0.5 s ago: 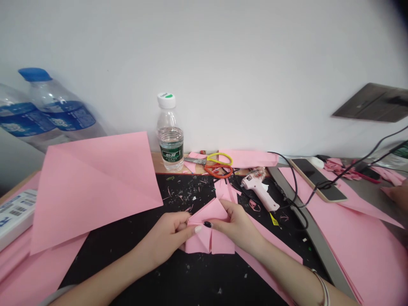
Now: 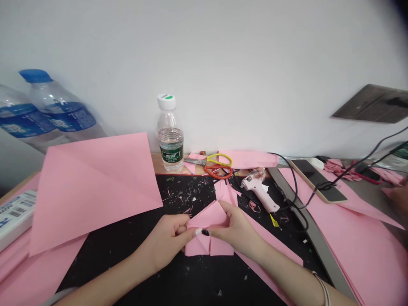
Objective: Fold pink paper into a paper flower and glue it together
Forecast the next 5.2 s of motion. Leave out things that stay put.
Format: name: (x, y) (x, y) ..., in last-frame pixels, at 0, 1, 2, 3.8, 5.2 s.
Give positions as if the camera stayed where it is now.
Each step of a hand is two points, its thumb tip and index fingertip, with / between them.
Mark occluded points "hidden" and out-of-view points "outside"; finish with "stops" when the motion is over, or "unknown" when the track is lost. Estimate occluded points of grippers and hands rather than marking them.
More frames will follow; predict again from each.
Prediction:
folded pink origami paper: (209, 229) (210, 233) (204, 223) hidden (199, 217)
left hand: (201, 228)/(188, 240) (198, 227)/(190, 241) (193, 220)/(181, 233) (181, 213)/(177, 210) (198, 219)/(207, 215)
right hand: (204, 228)/(204, 216) (207, 230)/(206, 222) (209, 220)/(212, 225) unknown

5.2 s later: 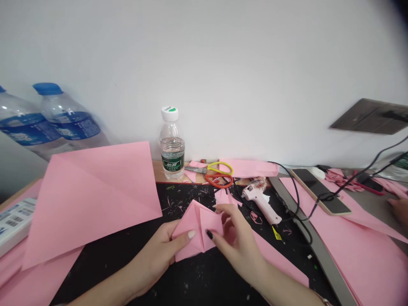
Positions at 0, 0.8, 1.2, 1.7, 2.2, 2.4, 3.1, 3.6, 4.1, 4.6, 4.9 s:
folded pink origami paper: (199, 229) (202, 223) (202, 223) (205, 235) (204, 237) (199, 235) (191, 230) (190, 230) (197, 245) stops
left hand: (198, 231)/(207, 226) (193, 224)/(201, 212) (193, 224)/(202, 213) (205, 242)/(209, 239) (206, 239)/(209, 233) (201, 233)/(205, 225) (195, 223)/(201, 211) (197, 228)/(203, 214) (203, 252)/(207, 246) (204, 251)/(208, 240) (202, 247)/(206, 243)
right hand: (214, 230)/(214, 211) (225, 233)/(221, 206) (227, 233)/(220, 206) (224, 227)/(215, 211) (221, 227)/(215, 217) (224, 229)/(210, 214) (221, 236)/(199, 220) (221, 242)/(199, 221) (212, 226)/(228, 243) (214, 227)/(227, 244) (214, 230)/(228, 244)

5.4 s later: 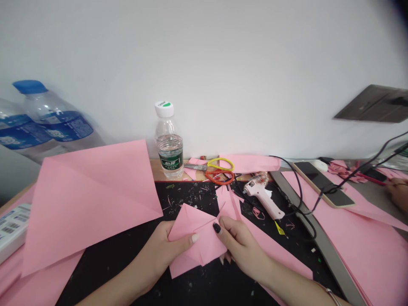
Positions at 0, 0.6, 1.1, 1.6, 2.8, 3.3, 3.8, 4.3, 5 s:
folded pink origami paper: (196, 239) (202, 258) (203, 261) (194, 235) (205, 232) (205, 232) (201, 229) (199, 235) (205, 231)
left hand: (201, 237)/(207, 233) (206, 257)/(202, 271) (206, 260)/(204, 274) (196, 229)/(197, 235) (192, 234)/(196, 209) (182, 238)/(191, 208) (175, 228)/(189, 206) (179, 232)/(193, 209) (183, 207)/(195, 197)
right hand: (215, 225)/(226, 244) (209, 239)/(229, 248) (204, 248)/(227, 252) (214, 222)/(224, 243) (217, 234)/(228, 247) (219, 233)/(231, 246) (218, 233)/(233, 246) (219, 244)/(229, 258) (218, 219)/(225, 232)

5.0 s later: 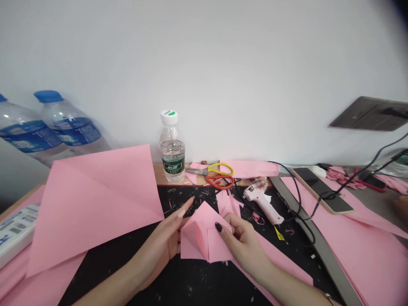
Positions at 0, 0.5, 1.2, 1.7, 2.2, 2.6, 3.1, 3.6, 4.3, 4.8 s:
folded pink origami paper: (205, 234) (206, 236) (205, 240) (205, 239) (204, 239) (204, 238) (203, 232) (207, 228) (209, 223) (203, 240)
left hand: (184, 210)/(196, 200) (196, 224)/(206, 235) (204, 240)/(206, 230) (204, 244)/(203, 233) (204, 243)/(204, 235) (203, 241)/(201, 234) (204, 237)/(201, 231) (197, 226)/(193, 243) (201, 246)/(203, 236) (201, 236)/(200, 247)
right hand: (218, 223)/(225, 236) (219, 222)/(225, 236) (217, 226)/(224, 240) (217, 226)/(224, 240) (216, 226)/(223, 241) (213, 230)/(218, 235) (206, 249)/(206, 224) (204, 244)/(206, 219) (205, 239)/(211, 212) (206, 255)/(210, 221)

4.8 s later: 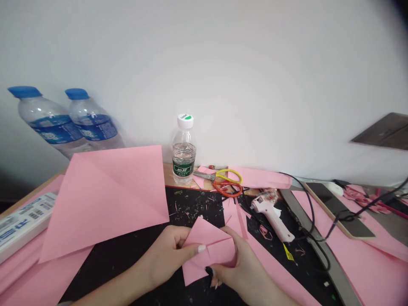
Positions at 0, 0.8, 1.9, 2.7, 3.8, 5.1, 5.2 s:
folded pink origami paper: (207, 249) (202, 259) (199, 250) (204, 263) stops
left hand: (207, 246)/(204, 257) (209, 255)/(210, 241) (203, 238)/(209, 231) (214, 256)/(216, 251) (209, 254)/(213, 254) (210, 248)/(214, 249) (210, 250)/(212, 255)
right hand: (209, 265)/(214, 230) (211, 275)/(208, 232) (219, 256)/(211, 248) (228, 242)/(231, 253) (224, 234)/(233, 247) (216, 247)/(229, 256) (213, 248)/(229, 259)

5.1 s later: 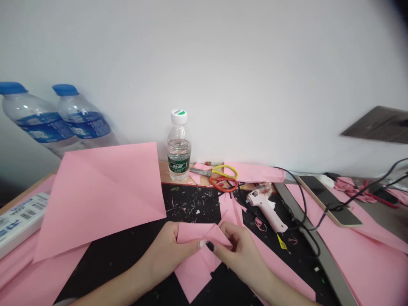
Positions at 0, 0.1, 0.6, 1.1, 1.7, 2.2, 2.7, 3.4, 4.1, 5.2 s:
folded pink origami paper: (200, 256) (200, 257) (200, 247) (203, 237) (202, 234) (200, 229) (199, 229) (198, 226) (203, 235) (207, 228)
left hand: (206, 241)/(210, 241) (207, 242)/(209, 247) (200, 236)/(198, 240) (202, 229)/(202, 232) (203, 229)/(211, 225) (202, 227)/(208, 221) (205, 231)/(208, 222) (203, 234)/(203, 222) (212, 244)/(208, 236) (202, 235)/(199, 204)
right hand: (212, 239)/(225, 247) (210, 240)/(225, 250) (223, 217)/(231, 237) (216, 240)/(221, 244) (224, 238)/(218, 245) (218, 251)/(210, 256) (218, 253)/(209, 257) (228, 237)/(227, 217) (214, 237)/(227, 253) (231, 220)/(227, 224)

